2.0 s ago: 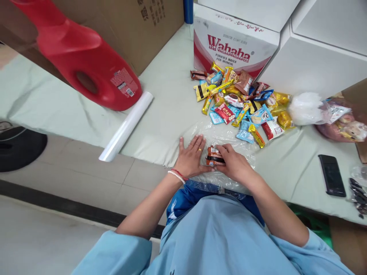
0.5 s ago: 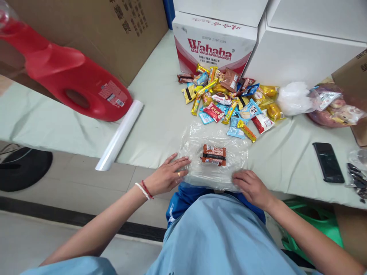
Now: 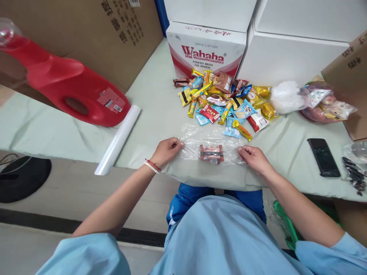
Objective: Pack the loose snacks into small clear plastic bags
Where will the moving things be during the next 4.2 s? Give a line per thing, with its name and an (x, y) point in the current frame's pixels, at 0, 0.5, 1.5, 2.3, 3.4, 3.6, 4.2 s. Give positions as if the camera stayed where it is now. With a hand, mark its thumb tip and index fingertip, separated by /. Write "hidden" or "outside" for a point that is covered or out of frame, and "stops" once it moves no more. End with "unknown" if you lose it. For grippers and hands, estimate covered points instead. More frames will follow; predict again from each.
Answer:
clear plastic bag: (211, 149) (206, 152) (217, 152) (207, 152) (198, 154) (198, 153) (198, 156)
brown and black snack packets: (212, 154) (206, 153) (215, 155) (203, 155) stops
left hand: (184, 144)/(181, 148) (172, 141)/(167, 136) (206, 157)/(215, 150) (197, 159)/(204, 160) (183, 151)/(178, 150) (187, 145)/(183, 139) (183, 150)/(182, 150)
right hand: (238, 148)/(242, 158) (208, 157)/(202, 150) (214, 137)/(214, 136) (206, 161)/(197, 152) (207, 163)/(195, 156) (206, 165)/(193, 159) (205, 164)/(194, 159)

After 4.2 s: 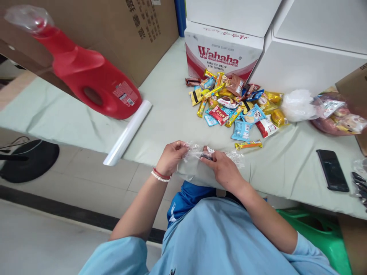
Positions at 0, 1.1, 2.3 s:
clear plastic bag: (205, 156) (219, 157) (208, 155)
brown and black snack packets: (208, 154) (219, 157) (208, 155)
left hand: (190, 149)/(189, 148) (211, 168)/(220, 154) (207, 154)/(206, 153)
right hand: (210, 164)/(200, 159) (231, 159)/(230, 160) (209, 150)/(211, 155)

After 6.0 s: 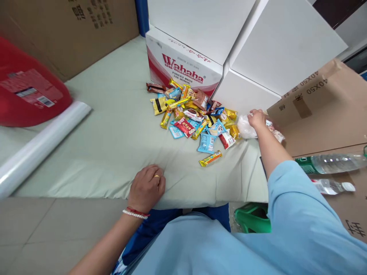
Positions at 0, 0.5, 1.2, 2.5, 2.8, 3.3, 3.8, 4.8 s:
clear plastic bag: hidden hidden (210, 171) (190, 173) (197, 183) (196, 186) (195, 183) (193, 180)
left hand: (161, 174)/(165, 174) (160, 174)/(164, 173) (196, 178)/(194, 177) (192, 184)/(186, 179) (192, 182)/(190, 183) (192, 182)/(187, 182) (193, 180)/(189, 181) (184, 175)/(182, 178)
right hand: (249, 116)/(250, 113) (255, 115)/(253, 115) (205, 175)/(206, 171) (192, 183)/(191, 182) (198, 182)/(197, 181) (205, 179)/(203, 176) (205, 181)/(202, 181) (219, 176)/(219, 179)

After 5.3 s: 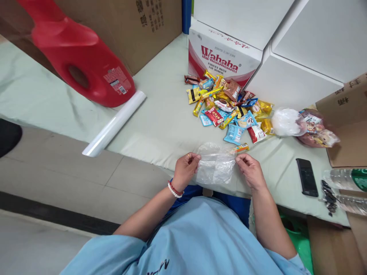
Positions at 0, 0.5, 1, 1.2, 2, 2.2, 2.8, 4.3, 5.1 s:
clear plastic bag: (216, 163) (209, 158) (211, 162) (210, 158) (213, 159) (214, 161) (213, 165) (217, 171) (226, 173)
left hand: (201, 155)/(199, 161) (196, 151)/(194, 156) (195, 150)/(194, 156) (195, 150)/(194, 156) (192, 149)/(191, 155) (192, 149)/(191, 155) (190, 146)/(188, 151) (207, 158)/(204, 160) (228, 170)/(222, 171)
right hand: (236, 158)/(237, 160) (226, 153)/(226, 155) (230, 155)/(232, 159) (233, 155)/(235, 158) (244, 155)/(243, 155) (249, 161)/(249, 160) (232, 165)/(232, 157) (225, 155)/(226, 159) (230, 157)/(231, 162)

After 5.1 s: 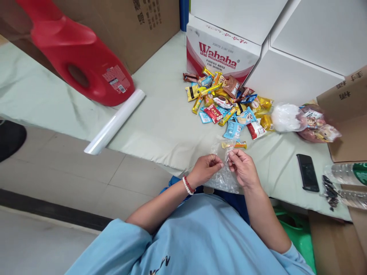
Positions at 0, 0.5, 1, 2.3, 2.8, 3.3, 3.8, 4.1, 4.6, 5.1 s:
clear plastic bag: (225, 168) (225, 167) (214, 155) (217, 157) (217, 163) (209, 166) (214, 169) (214, 168) (212, 160) (209, 156)
left hand: (227, 165)/(222, 167) (218, 158)/(213, 160) (194, 146)/(192, 150) (203, 147)/(201, 151) (207, 161)/(200, 164) (183, 156)/(177, 142) (199, 140)/(196, 138) (202, 146)/(203, 149) (187, 134)/(187, 138) (197, 151)/(201, 143)
right hand: (229, 152)/(230, 158) (226, 161)/(228, 162) (237, 152)/(239, 156) (244, 157)/(244, 161) (244, 153)/(243, 158) (236, 162)/(234, 165) (243, 167)/(241, 171) (236, 168)/(237, 164) (236, 143)/(235, 146) (233, 141)/(232, 145)

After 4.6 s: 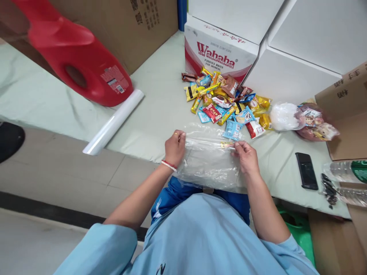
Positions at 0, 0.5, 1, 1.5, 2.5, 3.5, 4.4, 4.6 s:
clear plastic bag: (210, 159) (207, 154) (195, 152) stops
dark blue snack packet: (248, 99) (248, 99) (248, 99) (244, 99) (201, 160) (199, 164) (193, 153) (193, 152)
brown and black snack packet: hidden hidden (243, 90) (252, 91) (207, 142) (203, 158) (199, 153) (202, 155)
left hand: (185, 134)/(186, 138) (196, 150)/(199, 143) (192, 150)/(194, 138) (192, 150)/(194, 138) (193, 150)/(194, 137) (193, 150)/(194, 137) (191, 148)/(194, 137) (182, 149)/(188, 138)
right hand: (234, 142)/(233, 145) (231, 140)/(231, 144) (248, 106)/(246, 94) (241, 98)/(244, 93) (203, 157)/(203, 151) (207, 164)/(196, 155) (201, 158)/(201, 149) (201, 163)/(203, 143)

